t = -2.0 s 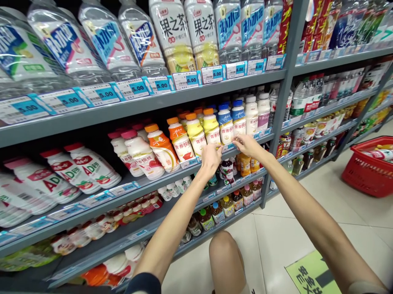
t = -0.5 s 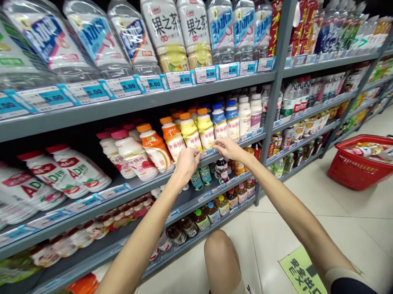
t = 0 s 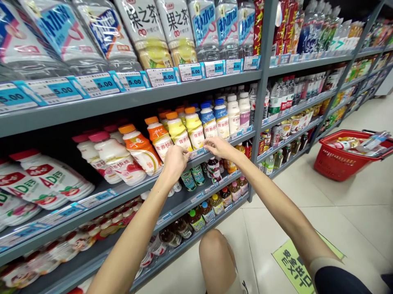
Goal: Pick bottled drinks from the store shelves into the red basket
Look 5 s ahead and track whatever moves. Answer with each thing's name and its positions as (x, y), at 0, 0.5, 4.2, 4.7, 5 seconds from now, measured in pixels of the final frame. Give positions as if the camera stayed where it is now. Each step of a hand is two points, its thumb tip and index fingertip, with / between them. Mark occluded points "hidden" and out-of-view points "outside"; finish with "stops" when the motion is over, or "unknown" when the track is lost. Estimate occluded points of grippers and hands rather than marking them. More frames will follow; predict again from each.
dark grape juice bottle with white cap: hidden hidden outside (178, 255) (219, 202)
left hand: (190, 154)/(190, 156) (191, 153)/(191, 156) outside (174, 267)/(185, 242) (216, 213)/(217, 201)
right hand: (205, 148)/(204, 148) (203, 147)/(205, 147) outside (182, 269)/(189, 239) (220, 211)/(223, 197)

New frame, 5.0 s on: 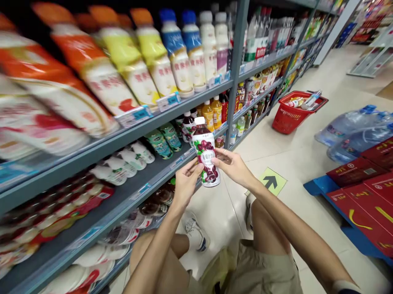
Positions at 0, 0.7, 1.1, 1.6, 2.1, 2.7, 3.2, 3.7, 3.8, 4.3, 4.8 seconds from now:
dark grape juice bottle with white cap: (206, 154) (209, 122) (208, 121) (203, 120) stops
left hand: (204, 165)/(201, 157) (209, 128)/(208, 127) (207, 132)/(204, 123) (211, 140)/(203, 127) (203, 137)/(202, 138) (195, 142)/(190, 140) (194, 142)/(192, 143) (199, 145)/(198, 145) (198, 145)/(198, 145) (198, 144)/(197, 145) (194, 143)/(188, 142)
right hand: (210, 161)/(208, 151) (213, 128)/(210, 119) (210, 127)/(208, 117) (207, 129)/(205, 120) (204, 129)/(204, 123) (204, 133)/(205, 129) (208, 133)/(206, 133) (207, 138)/(205, 139) (207, 138)/(205, 139) (207, 137)/(205, 138) (205, 134)/(205, 130)

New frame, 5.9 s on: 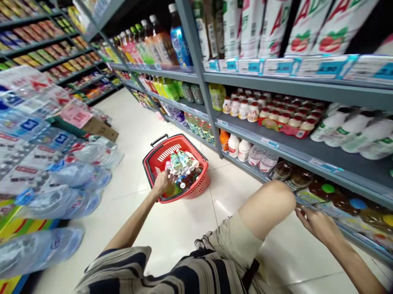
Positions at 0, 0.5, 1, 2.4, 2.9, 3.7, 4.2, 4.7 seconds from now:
green drink bottle with white cap: (176, 162) (173, 160) (171, 159) outside outside outside stops
right hand: (299, 211)/(298, 212) (304, 221)/(305, 222) (315, 198)/(312, 196) outside outside outside outside outside

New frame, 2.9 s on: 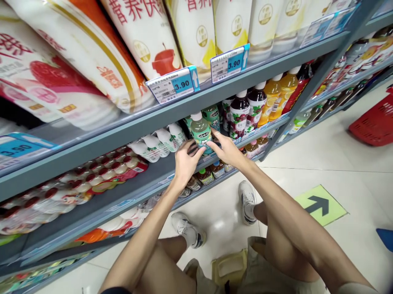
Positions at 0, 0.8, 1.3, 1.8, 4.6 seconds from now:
left hand: (206, 147)/(201, 139) (207, 151)/(202, 143) (201, 160)/(202, 160) (202, 158)/(204, 161) unknown
right hand: (206, 143)/(204, 126) (206, 148)/(205, 127) (219, 151)/(217, 151) (219, 150)/(218, 152) (178, 217)/(189, 157)

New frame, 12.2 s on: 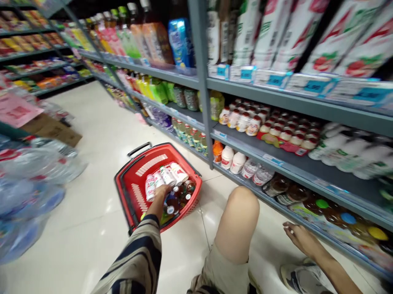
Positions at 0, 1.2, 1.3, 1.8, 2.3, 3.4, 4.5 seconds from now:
white AD milk bottle with pink cap: hidden (170, 169) (230, 184) (343, 220) outside outside (296, 29)
right hand: (285, 228)/(282, 228) (305, 245)/(271, 207) unknown

